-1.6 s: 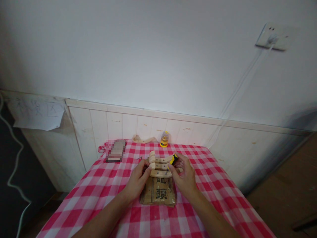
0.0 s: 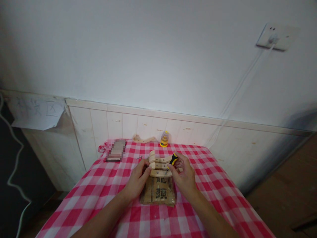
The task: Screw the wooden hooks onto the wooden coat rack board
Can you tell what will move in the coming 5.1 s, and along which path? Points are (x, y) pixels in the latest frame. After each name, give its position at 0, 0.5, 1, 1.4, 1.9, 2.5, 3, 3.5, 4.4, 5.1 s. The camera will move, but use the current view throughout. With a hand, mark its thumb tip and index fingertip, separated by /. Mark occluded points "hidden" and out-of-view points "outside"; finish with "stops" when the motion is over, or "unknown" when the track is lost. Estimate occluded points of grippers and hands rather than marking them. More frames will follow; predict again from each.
left hand: (152, 165)/(150, 169) (152, 165)/(150, 169) (152, 165)/(150, 169) (152, 165)/(150, 169) (154, 167)/(152, 170) (156, 173)/(156, 170) (156, 175)/(156, 172) (157, 170)/(156, 173) stops
right hand: (170, 163)/(174, 153) (171, 166)/(173, 153) (170, 166)/(170, 154) (170, 165)/(171, 154) (166, 165)/(171, 154) (167, 165)/(170, 153) (167, 166)/(169, 153) (168, 166)/(170, 152) (164, 165)/(168, 154) (167, 168)/(168, 155)

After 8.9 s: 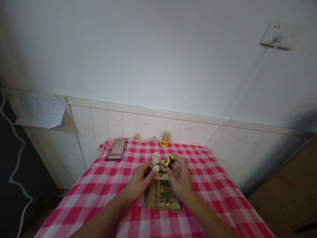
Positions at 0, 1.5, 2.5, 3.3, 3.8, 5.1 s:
yellow and black screwdriver: (169, 162) (169, 163) (170, 163) (176, 161) stops
right hand: (168, 167)/(171, 155) (167, 167)/(170, 155) (169, 167)/(172, 155) (175, 164)/(177, 153) stops

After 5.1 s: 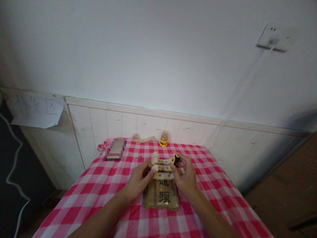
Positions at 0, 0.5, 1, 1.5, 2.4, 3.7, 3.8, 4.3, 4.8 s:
yellow and black screwdriver: (176, 161) (176, 161) (176, 162) (175, 161) (175, 162) (171, 163) (169, 164) (172, 163) (172, 160)
right hand: (174, 163)/(176, 154) (173, 163)/(176, 155) (173, 162)/(176, 154) (173, 164)/(176, 153) (174, 164)/(175, 154) (171, 167)/(170, 154) (171, 167)/(168, 155) (171, 165)/(171, 154) (169, 164)/(173, 152)

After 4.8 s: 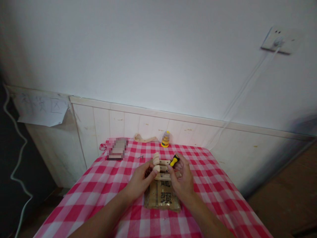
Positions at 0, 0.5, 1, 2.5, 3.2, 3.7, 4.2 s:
yellow and black screwdriver: (174, 161) (169, 162) stops
right hand: (171, 165)/(175, 154) (167, 167)/(170, 154) (166, 167)/(167, 154) stops

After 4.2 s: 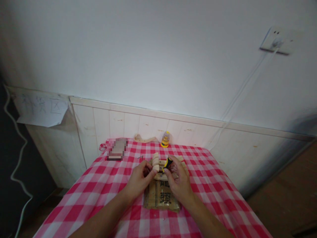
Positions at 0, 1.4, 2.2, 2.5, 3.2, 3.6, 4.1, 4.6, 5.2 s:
yellow and black screwdriver: (168, 163) (171, 163) (176, 161) (176, 162) stops
left hand: (157, 169)/(153, 171) (158, 175)/(153, 171) stops
right hand: (167, 168)/(167, 156) (170, 167)/(171, 154) (175, 165)/(176, 153) (174, 166)/(175, 154) (175, 165)/(177, 154) stops

